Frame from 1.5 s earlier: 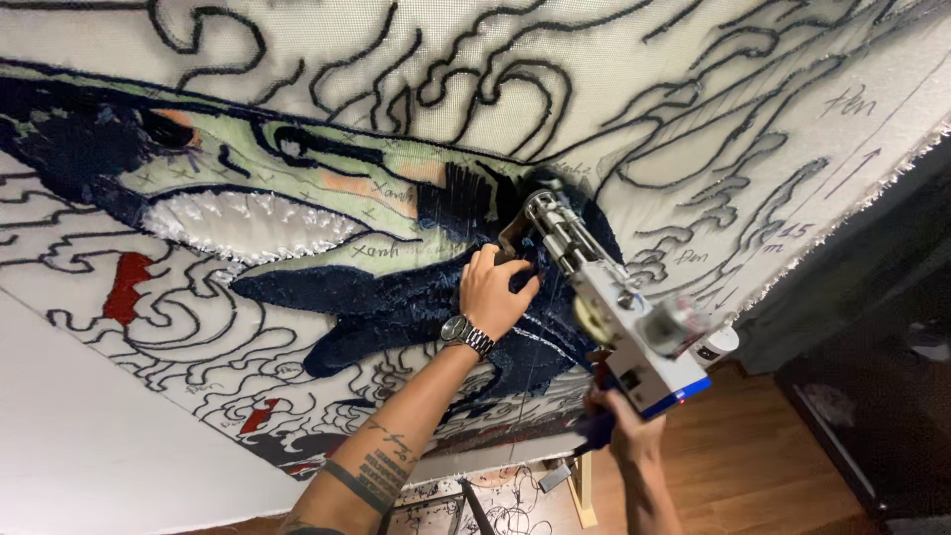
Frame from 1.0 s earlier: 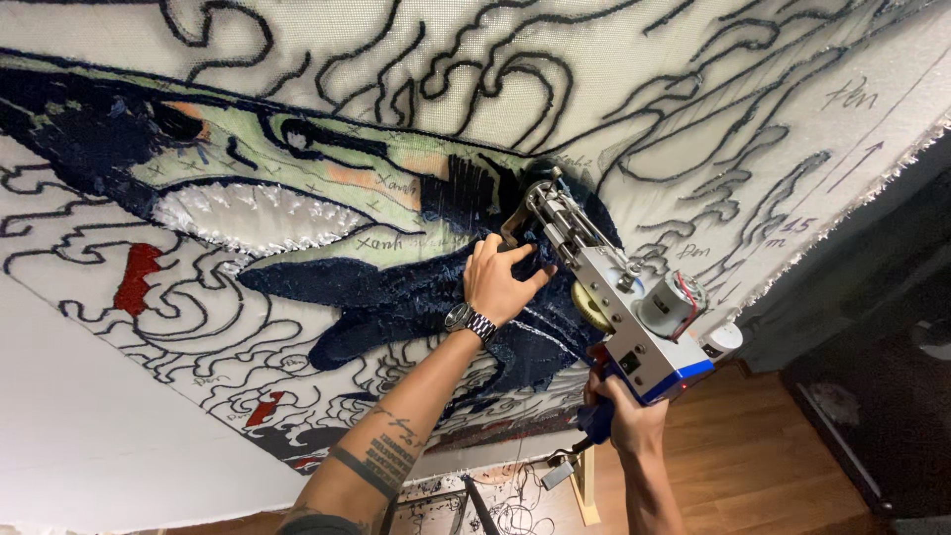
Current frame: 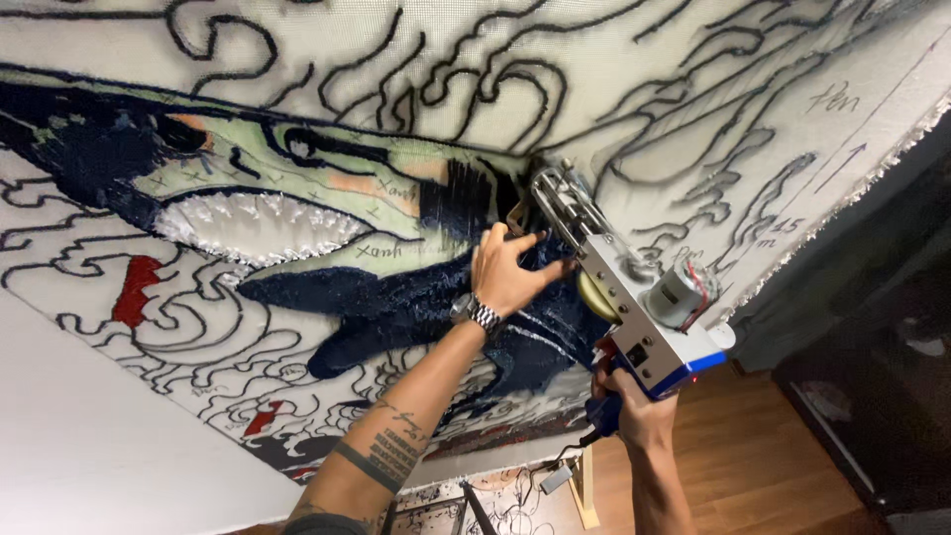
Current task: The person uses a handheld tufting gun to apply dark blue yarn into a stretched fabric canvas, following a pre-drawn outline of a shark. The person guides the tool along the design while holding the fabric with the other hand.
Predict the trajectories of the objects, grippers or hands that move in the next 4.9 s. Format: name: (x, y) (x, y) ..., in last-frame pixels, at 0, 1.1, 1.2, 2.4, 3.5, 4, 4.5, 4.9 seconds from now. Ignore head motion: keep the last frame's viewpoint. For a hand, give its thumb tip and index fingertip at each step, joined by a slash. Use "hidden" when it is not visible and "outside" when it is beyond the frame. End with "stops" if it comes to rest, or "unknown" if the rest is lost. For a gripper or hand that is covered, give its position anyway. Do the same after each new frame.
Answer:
silver and blue tufting gun: (627, 297) (693, 366) (681, 357) (618, 309) (625, 299) (638, 299) (694, 345) (716, 369)
left hand: (573, 266)/(541, 235) (602, 321)/(598, 317) (591, 318)/(586, 315) (560, 275)/(535, 253) (570, 268)/(533, 237) (583, 266)/(549, 237) (609, 294)/(597, 295) (621, 317)/(610, 317)
right hand: (606, 367)/(611, 349) (687, 450)/(680, 414) (676, 443)/(667, 405) (601, 390)/(609, 364) (608, 372)/(602, 350) (617, 374)/(613, 344) (687, 436)/(686, 398) (717, 465)/(711, 416)

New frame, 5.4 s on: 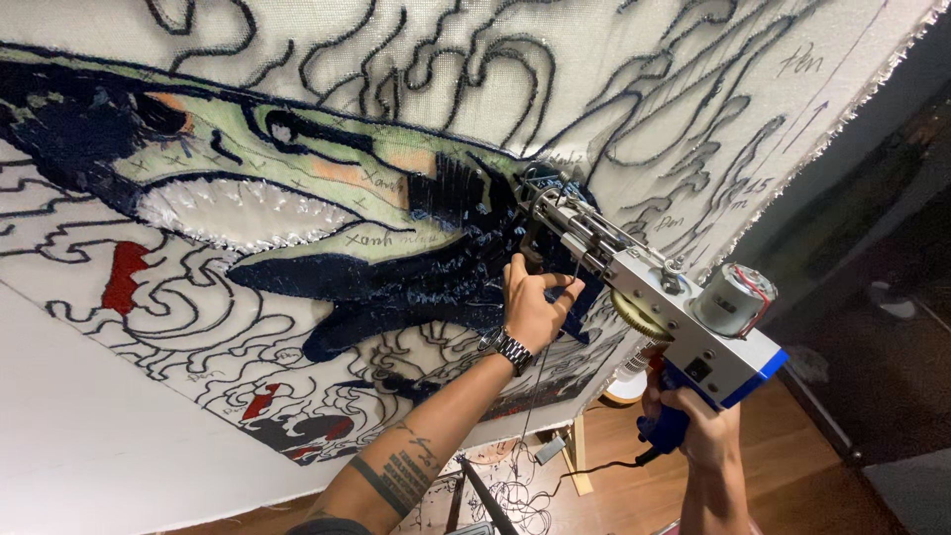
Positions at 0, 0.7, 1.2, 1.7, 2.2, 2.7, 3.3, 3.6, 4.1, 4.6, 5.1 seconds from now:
silver and blue tufting gun: (663, 309) (619, 278) (610, 270) (603, 269) (606, 267) (616, 263) (651, 311) (679, 338) (660, 318) (646, 301) (622, 285)
left hand: (579, 283)/(571, 279) (562, 258)/(553, 256) (538, 242)/(517, 224) (551, 243)/(519, 218) (558, 239)/(524, 210) (562, 229)/(539, 208) (570, 255)/(563, 253) (592, 274)/(585, 273) (576, 282)/(573, 279) (564, 271)/(561, 268) (554, 256)/(546, 254)
right hand: (666, 394)/(649, 357) (622, 356)/(627, 329) (596, 352)/(584, 328) (591, 344)/(593, 331) (595, 339)/(592, 318) (602, 336)/(599, 310) (626, 369)/(630, 368) (650, 399)/(651, 381) (645, 394)/(636, 365) (631, 380)/(628, 354) (599, 354)/(605, 331)

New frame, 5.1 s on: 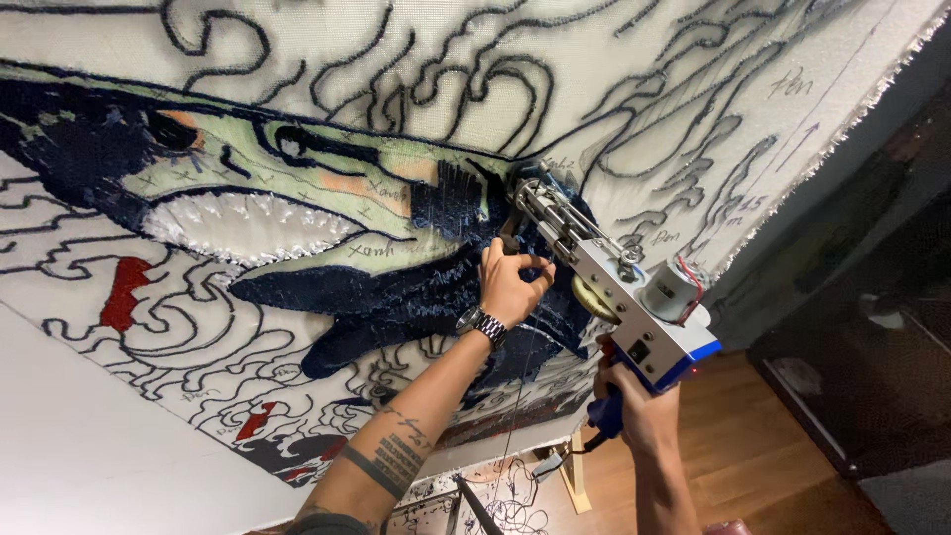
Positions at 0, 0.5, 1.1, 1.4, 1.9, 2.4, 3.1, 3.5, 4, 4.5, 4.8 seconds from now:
silver and blue tufting gun: (624, 297) (613, 291) (625, 281) (627, 270) (662, 305) (691, 338) (643, 303) (615, 289) (587, 279) (596, 279) (602, 275)
left hand: (556, 270)/(548, 268) (555, 257)/(538, 252) (567, 248)/(539, 225) (574, 245)/(546, 220) (586, 260)/(576, 262) (602, 289)/(594, 290) (566, 275)/(559, 275) (550, 258)/(542, 249) (533, 245)/(520, 235) (548, 246)/(528, 229) (555, 240)/(531, 224)
right hand: (605, 366)/(609, 343) (595, 355)/(588, 336) (606, 348)/(602, 330) (615, 340)/(617, 321) (649, 374)/(643, 339) (683, 413)/(668, 382) (642, 377)/(633, 350) (595, 354)/(597, 350) (573, 354)/(580, 331) (583, 347)/(585, 342) (587, 339)/(587, 324)

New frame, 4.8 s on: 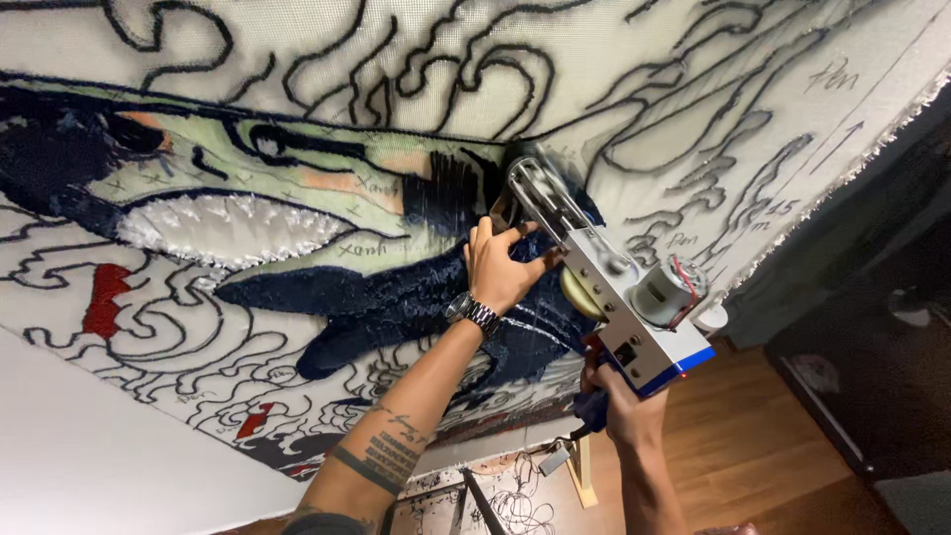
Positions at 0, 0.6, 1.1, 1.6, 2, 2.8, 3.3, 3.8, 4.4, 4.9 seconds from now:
silver and blue tufting gun: (612, 291) (643, 316) (698, 361) (668, 348) (649, 321) (592, 294) (610, 292) (624, 301) (713, 364) (659, 375)
left hand: (562, 252)/(537, 231) (563, 267)/(561, 258) (607, 301)/(601, 296) (586, 302)/(580, 302) (574, 284)/(570, 285) (541, 261)/(538, 247) (560, 247)/(540, 230) (563, 254)/(551, 250) (606, 302)/(601, 297) (582, 334)/(576, 337)
right hand: (594, 362)/(595, 345) (623, 395)/(620, 367) (680, 449)/(669, 412) (660, 440)/(656, 399) (643, 414)/(635, 378) (599, 372)/(608, 361) (596, 364)/(597, 359) (607, 371)/(606, 348) (691, 452)/(675, 406) (654, 455)/(649, 416)

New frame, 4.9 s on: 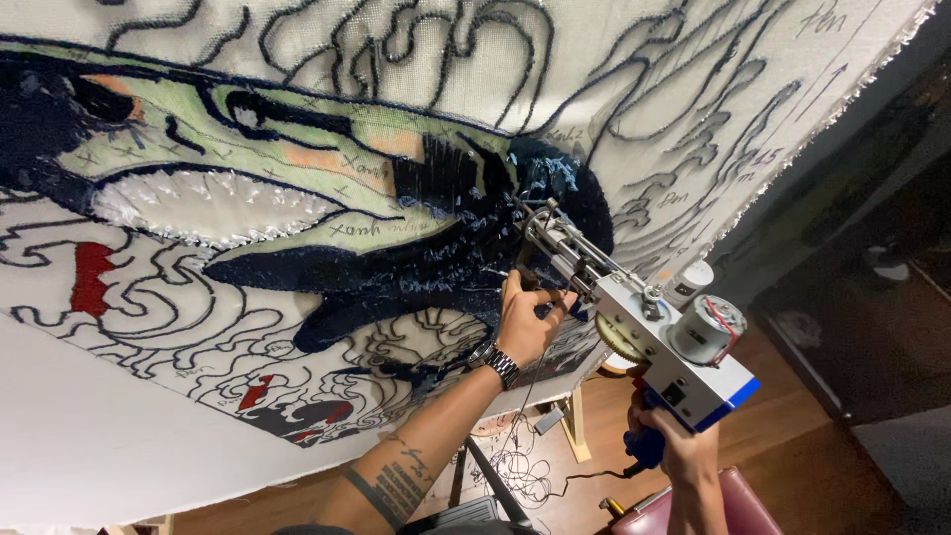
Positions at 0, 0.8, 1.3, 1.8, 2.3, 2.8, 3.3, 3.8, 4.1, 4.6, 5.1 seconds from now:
silver and blue tufting gun: (648, 336) (623, 321) (564, 320) (589, 303) (582, 298) (557, 308) (568, 299) (567, 299) (567, 299) (573, 292) (578, 287)
left hand: (573, 299)/(568, 302) (558, 288)/(553, 291) (516, 277)/(505, 265) (515, 269)/(512, 270) (509, 267)/(503, 270) (503, 262)/(495, 265) (494, 255)/(484, 261) (500, 255)/(486, 261) (506, 255)/(486, 249) (511, 256)/(490, 246) (514, 252)/(491, 240)
right hand: (643, 412)/(638, 375) (621, 394)/(616, 371) (577, 383)/(584, 359) (586, 374)/(591, 344) (576, 373)/(585, 347) (565, 371)/(583, 343) (553, 367)/(552, 353) (548, 368)/(552, 376) (547, 366)/(551, 376) (551, 360)/(558, 365) (556, 355)/(557, 361)

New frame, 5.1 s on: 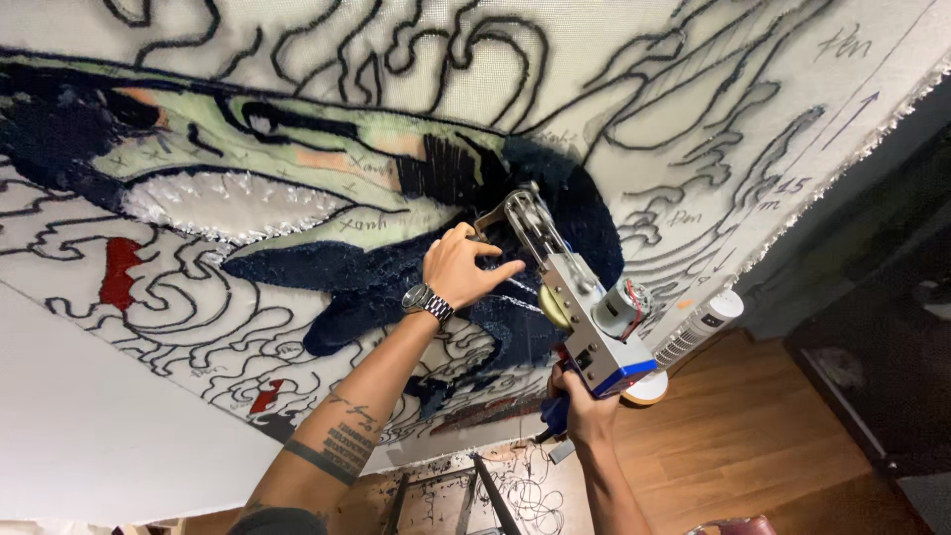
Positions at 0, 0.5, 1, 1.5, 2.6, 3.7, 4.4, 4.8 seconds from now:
silver and blue tufting gun: (582, 306) (583, 305) (590, 298) (613, 303) (671, 367) (636, 337) (632, 341) (653, 359)
left hand: (519, 268)/(498, 256) (521, 264)/(499, 252) (526, 261)/(506, 247) (553, 272)/(532, 257) (581, 316)/(572, 322) (562, 308)/(561, 303) (559, 312)/(553, 312) (519, 251)/(526, 218)
right hand: (559, 374)/(560, 381) (566, 372)/(563, 373) (577, 369)/(580, 354) (598, 374)/(601, 358) (656, 441)/(652, 411) (632, 408)/(628, 385) (634, 413)/(625, 386) (652, 439)/(647, 411)

